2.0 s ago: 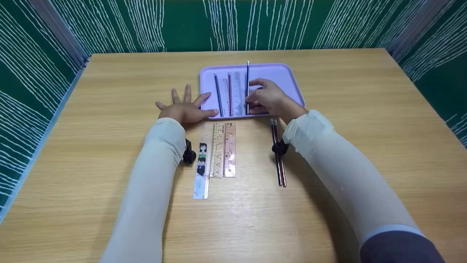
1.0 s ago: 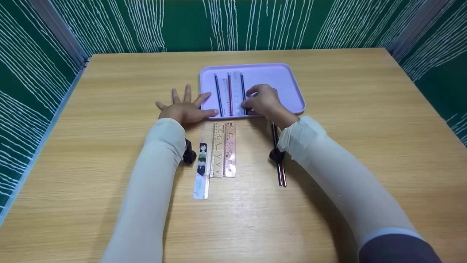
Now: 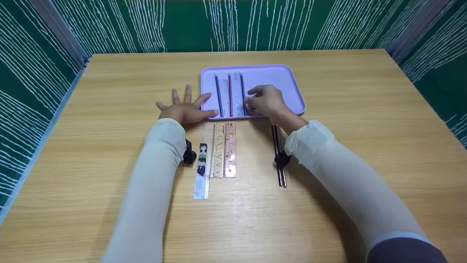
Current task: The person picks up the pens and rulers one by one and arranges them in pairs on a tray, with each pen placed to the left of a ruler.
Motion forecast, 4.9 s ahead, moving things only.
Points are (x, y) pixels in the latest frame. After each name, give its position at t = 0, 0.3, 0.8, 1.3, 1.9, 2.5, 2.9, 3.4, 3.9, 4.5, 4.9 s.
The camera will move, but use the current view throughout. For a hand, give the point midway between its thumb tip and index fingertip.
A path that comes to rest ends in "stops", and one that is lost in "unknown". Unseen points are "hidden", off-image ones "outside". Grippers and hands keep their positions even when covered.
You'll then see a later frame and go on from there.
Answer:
pink stencil ruler: (231, 150) (231, 150) (231, 150) (231, 150) (231, 150) (230, 150) (230, 150) (230, 152) (231, 149) (239, 135) (247, 127)
right hand: (255, 96) (254, 96) (247, 111) (244, 122) (243, 126) (241, 134) (241, 136) (243, 136) (242, 132) (248, 122) (256, 119)

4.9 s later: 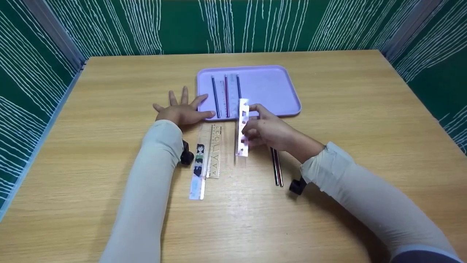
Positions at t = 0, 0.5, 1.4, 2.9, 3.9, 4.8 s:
pink stencil ruler: (243, 128) (247, 119) (253, 99) (248, 92) (246, 94) (246, 98)
right hand: (252, 119) (257, 113) (262, 98) (259, 92) (259, 97) (260, 95)

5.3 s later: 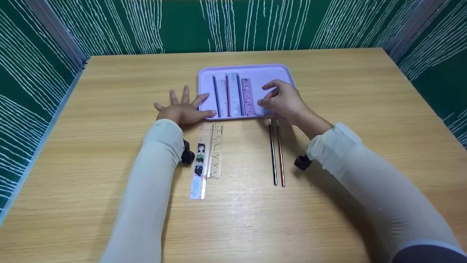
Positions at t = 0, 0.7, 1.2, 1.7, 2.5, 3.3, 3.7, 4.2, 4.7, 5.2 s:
red pencil: (280, 153) (280, 153) (280, 153) (279, 154) (283, 152) (282, 135) (278, 130) (274, 120) (270, 112) (270, 108)
right hand: (270, 95) (281, 109) (283, 121) (283, 135) (285, 137) (284, 123) (282, 124) (281, 120) (276, 110) (276, 101)

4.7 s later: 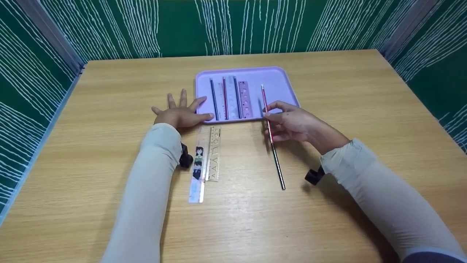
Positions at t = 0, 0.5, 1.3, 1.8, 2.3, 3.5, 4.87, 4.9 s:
red pencil: (267, 114) (268, 110) (260, 97) (258, 91) (254, 91) (251, 96) stops
right hand: (274, 112) (273, 103) (268, 96) (267, 93) (263, 94) (263, 96) (237, 126) (236, 127)

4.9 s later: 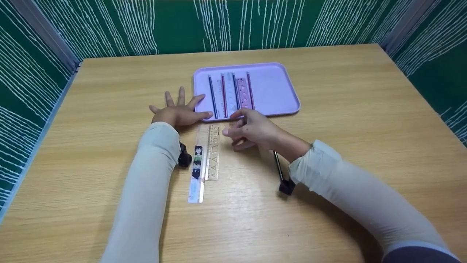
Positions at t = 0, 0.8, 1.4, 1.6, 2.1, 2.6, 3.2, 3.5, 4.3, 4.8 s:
clear stencil ruler: (213, 153) (213, 153) (213, 152) (214, 152) (217, 155) (221, 160) (222, 158) (226, 151) (243, 127) (250, 121)
right hand: (236, 125) (227, 133) (225, 138) (225, 137) (227, 140) (229, 142) (233, 138) (235, 131) (252, 112) (260, 115)

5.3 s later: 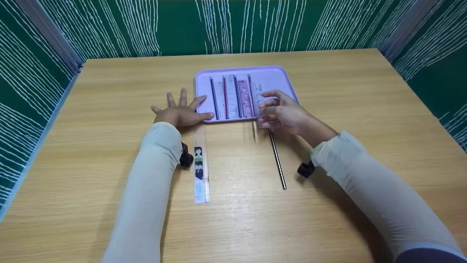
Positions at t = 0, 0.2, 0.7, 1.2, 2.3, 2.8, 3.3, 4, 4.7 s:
clear stencil ruler: (260, 106) (262, 99) (262, 93) (261, 94) (260, 96) stops
right hand: (271, 101) (274, 96) (275, 89) (273, 91) (272, 95) (273, 95) (275, 95) (279, 108) (281, 129)

